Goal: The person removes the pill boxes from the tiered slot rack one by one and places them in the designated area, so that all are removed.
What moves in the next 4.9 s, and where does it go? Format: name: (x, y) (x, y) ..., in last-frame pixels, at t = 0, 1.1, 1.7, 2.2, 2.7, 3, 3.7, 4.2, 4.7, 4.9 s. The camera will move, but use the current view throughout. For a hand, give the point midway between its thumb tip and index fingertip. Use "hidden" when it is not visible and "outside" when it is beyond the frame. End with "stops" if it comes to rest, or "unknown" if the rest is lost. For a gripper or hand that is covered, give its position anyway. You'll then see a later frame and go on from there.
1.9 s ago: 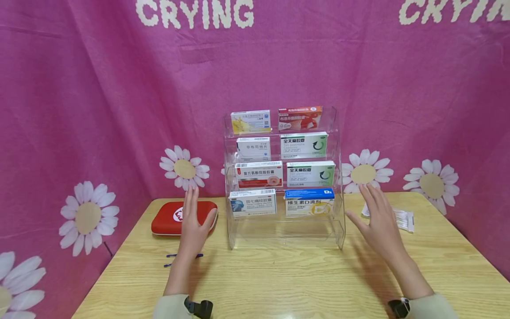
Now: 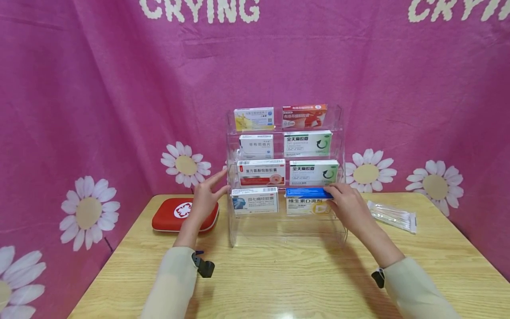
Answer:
blue and yellow vitamin D box: (310, 202) (310, 183) (285, 201) (257, 230) (240, 250) (235, 259) (227, 266) (222, 268) stops
right hand: (325, 193) (329, 182) (306, 199) (277, 221) (260, 237) (254, 245) (247, 250) (243, 254) stops

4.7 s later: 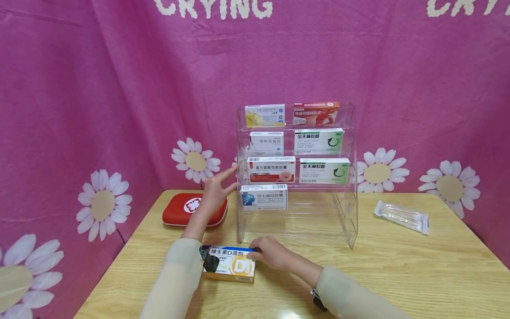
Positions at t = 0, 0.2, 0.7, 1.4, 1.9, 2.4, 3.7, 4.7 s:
white pill box with blue head graphic: (265, 198) (265, 198) (265, 198) (265, 198) (264, 198) (265, 198) (282, 219) (283, 265)
right hand: (251, 250) (252, 249) (259, 234) (284, 193) (282, 191) (283, 192) (306, 215) (302, 249)

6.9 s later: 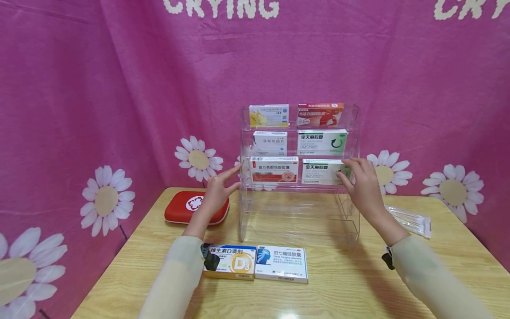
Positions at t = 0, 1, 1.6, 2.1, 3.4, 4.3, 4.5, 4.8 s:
green and white pill box: (326, 172) (324, 167) (325, 159) (320, 168) (235, 278) (221, 298) stops
right hand: (339, 168) (338, 165) (343, 157) (341, 168) (257, 263) (242, 279) stops

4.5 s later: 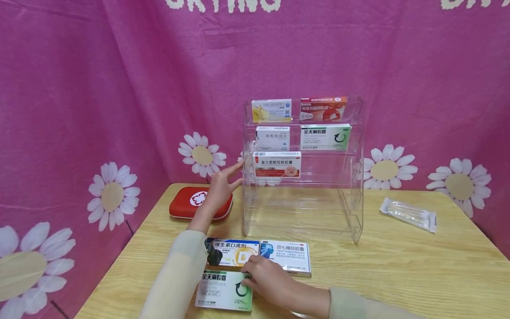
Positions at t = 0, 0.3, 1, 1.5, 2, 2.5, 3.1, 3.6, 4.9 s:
red and white pill box: (277, 164) (277, 164) (277, 164) (277, 164) (277, 165) (280, 163) (290, 157) (287, 195) (285, 287)
right hand: (246, 273) (246, 275) (255, 235) (289, 171) (295, 160) (299, 160) (312, 159) (310, 194) (306, 272)

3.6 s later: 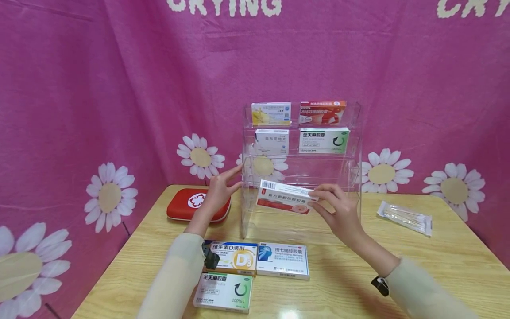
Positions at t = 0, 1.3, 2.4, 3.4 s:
red and white pill box: (286, 197) (284, 290) (282, 296) (281, 296)
right hand: (309, 197) (305, 274) (303, 281) (337, 163)

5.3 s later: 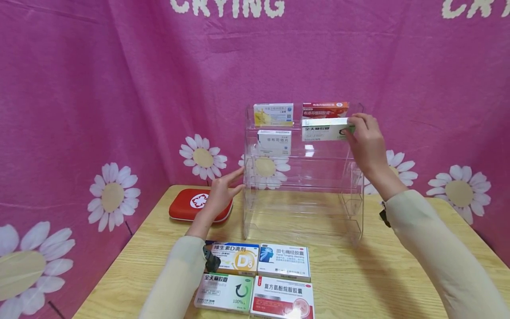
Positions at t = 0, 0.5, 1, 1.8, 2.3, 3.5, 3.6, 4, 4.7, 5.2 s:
green and white pill box: (327, 129) (334, 143) (342, 199) (341, 256) (341, 263) stops
right hand: (347, 126) (358, 141) (365, 193) (359, 246) (355, 249) (350, 240) (348, 234) (331, 197) (296, 142) (286, 139)

